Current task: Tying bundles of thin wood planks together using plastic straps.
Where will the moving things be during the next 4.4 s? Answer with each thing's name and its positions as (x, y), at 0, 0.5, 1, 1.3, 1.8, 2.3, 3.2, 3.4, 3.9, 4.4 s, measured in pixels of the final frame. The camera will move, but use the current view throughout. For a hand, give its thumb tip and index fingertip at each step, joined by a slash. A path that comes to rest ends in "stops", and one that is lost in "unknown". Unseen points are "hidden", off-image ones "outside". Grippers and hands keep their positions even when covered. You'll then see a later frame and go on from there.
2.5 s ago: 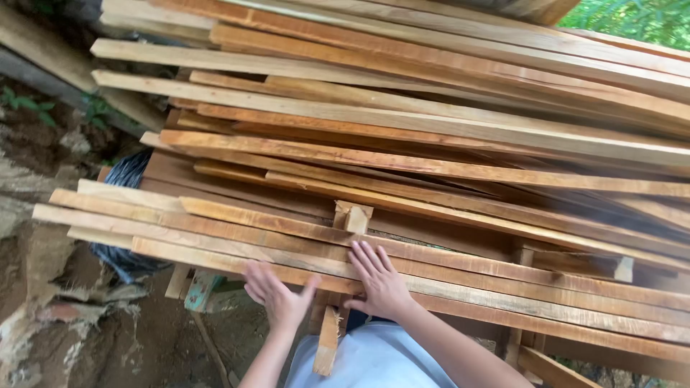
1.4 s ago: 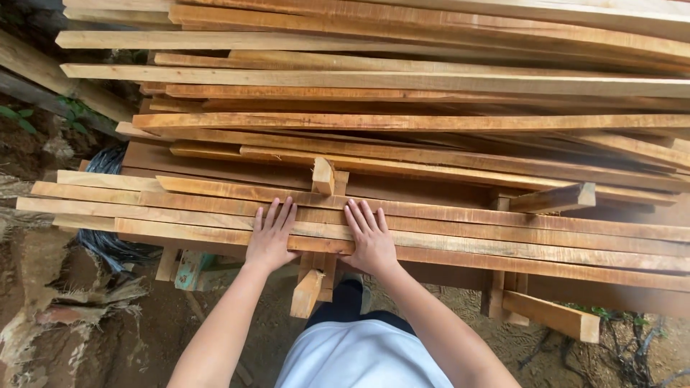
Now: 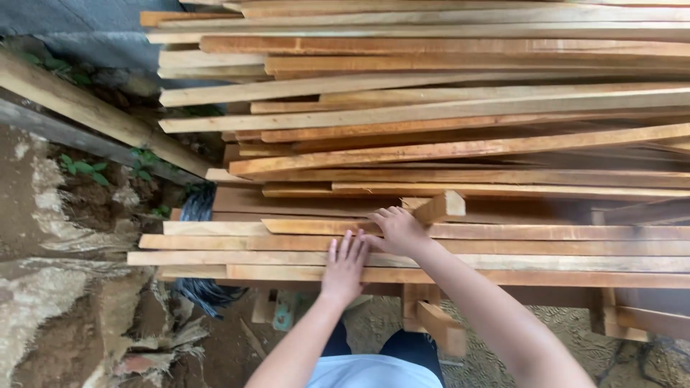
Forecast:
black plastic strap: hidden hidden hidden hidden hidden hidden hidden (206, 287) (210, 280) (263, 270)
left hand: (364, 286)/(366, 241) (358, 283)/(364, 238) (364, 283)/(360, 236) (291, 268)/(281, 235) (159, 297)/(161, 288) (179, 281)/(176, 277) (205, 279)/(208, 278) (202, 288)/(206, 284) (203, 289)/(212, 280) (241, 292)/(251, 283)
right hand: (366, 239)/(374, 221) (346, 222)/(367, 222) (344, 218)/(360, 220) (286, 236)/(287, 231) (172, 301)/(170, 293) (191, 277)/(193, 281) (200, 299)/(201, 299) (200, 281)/(208, 289) (216, 284)/(208, 288) (271, 269)/(266, 277)

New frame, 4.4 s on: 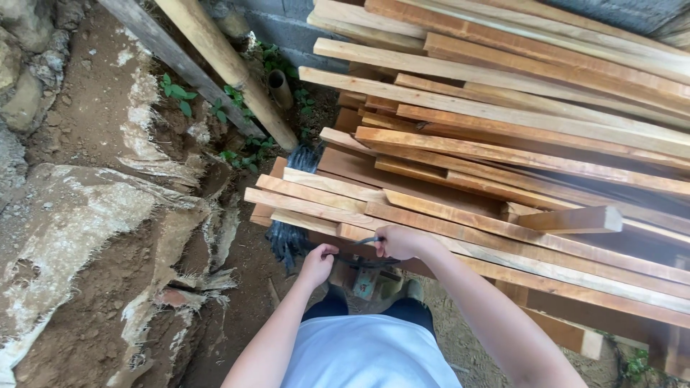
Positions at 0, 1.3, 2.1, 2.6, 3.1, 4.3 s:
black plastic strap: (364, 242) (456, 202) (466, 211) (490, 236) (499, 226) (520, 276)
left hand: (330, 258)/(339, 252) (436, 252)/(429, 263) (453, 245)/(445, 259) (492, 225)/(467, 222) (508, 267)/(505, 266) (427, 263)/(435, 257)
right hand: (385, 244)/(378, 250) (459, 213)/(461, 216) (459, 207)/(458, 217) (497, 246)/(501, 252) (502, 226)/(491, 221) (467, 206)/(469, 219)

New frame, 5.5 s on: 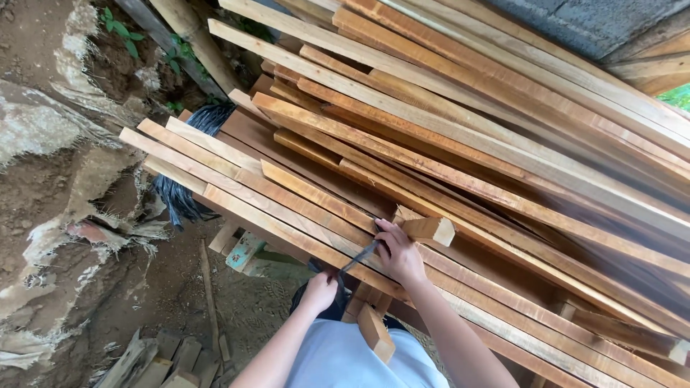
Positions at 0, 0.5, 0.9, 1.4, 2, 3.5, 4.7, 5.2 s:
black plastic strap: (358, 259) (335, 235) (364, 178) (342, 210) (340, 217) (368, 199) (355, 212) (365, 217)
left hand: (334, 279)/(336, 281) (339, 295)/(341, 306) (348, 262)/(339, 278) (356, 238)/(354, 230) (355, 234)/(345, 238) (376, 205)/(374, 200) (367, 217)/(365, 217) (372, 224)/(367, 224)
right hand: (378, 245)/(379, 239) (372, 203)/(367, 205) (371, 193)/(364, 198) (348, 220)/(339, 221) (353, 219)/(350, 220) (377, 204)/(372, 216) (368, 207)/(366, 214) (378, 199)/(373, 208)

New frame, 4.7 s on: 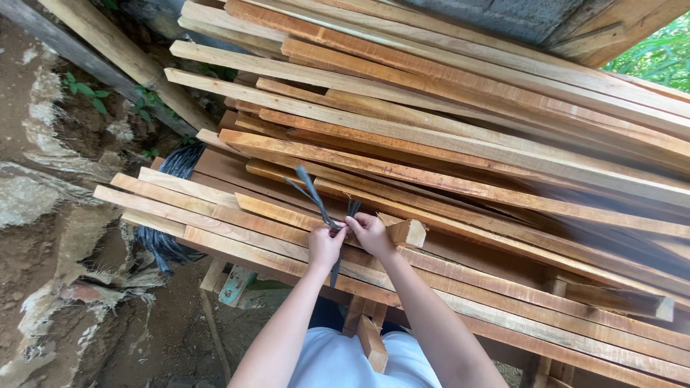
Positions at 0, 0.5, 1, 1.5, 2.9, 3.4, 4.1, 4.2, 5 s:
right hand: (347, 220)/(347, 228) (357, 211)/(354, 221) (349, 235)/(343, 225) (353, 231)/(348, 224) (356, 240)/(351, 243) (347, 238)/(342, 227) (354, 241)/(349, 243) stops

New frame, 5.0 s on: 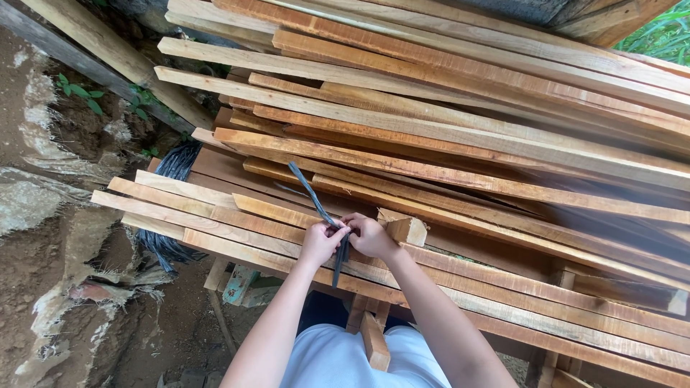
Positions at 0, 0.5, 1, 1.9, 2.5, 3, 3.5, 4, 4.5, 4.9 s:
left hand: (346, 230)/(346, 229) (345, 230)/(344, 226) (344, 229)/(346, 226) (341, 228)/(344, 225) (342, 229)/(344, 226) (342, 229)/(344, 226) (340, 228)/(343, 226) (341, 218)/(347, 239) (348, 241)/(346, 253) (354, 242)/(345, 252)
right hand: (352, 237)/(348, 238) (353, 236)/(346, 236) (354, 237)/(346, 241) (345, 248)/(344, 235) (352, 242)/(348, 240) (342, 248)/(344, 237) (343, 232)/(342, 222) (355, 206)/(347, 219) (354, 204)/(345, 218) (351, 196)/(343, 206)

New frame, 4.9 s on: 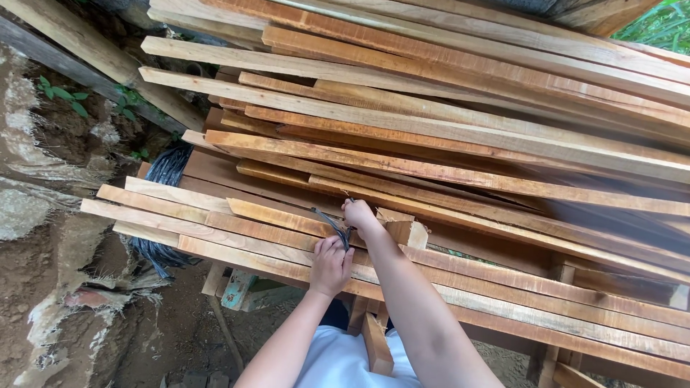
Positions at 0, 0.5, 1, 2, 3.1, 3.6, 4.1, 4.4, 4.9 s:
black plastic strap: (346, 236) (351, 234) (350, 239) (346, 221) (348, 215) (354, 227) (344, 235) (347, 236) (346, 223)
left hand: (355, 249)/(345, 258) (349, 245)/(346, 227) (348, 246)/(350, 230) (350, 227)/(349, 237) (352, 216)/(354, 231) (357, 235)/(355, 251) (350, 249)/(337, 223) (354, 241)/(354, 225) (351, 222)/(354, 235)
right hand: (351, 198)/(343, 209) (338, 219)/(348, 218) (354, 213)/(352, 219) (357, 209)/(349, 220) (353, 215)/(348, 224) (347, 211)/(350, 217) (345, 214)/(349, 219) (354, 210)/(349, 215) (352, 208)/(347, 211)

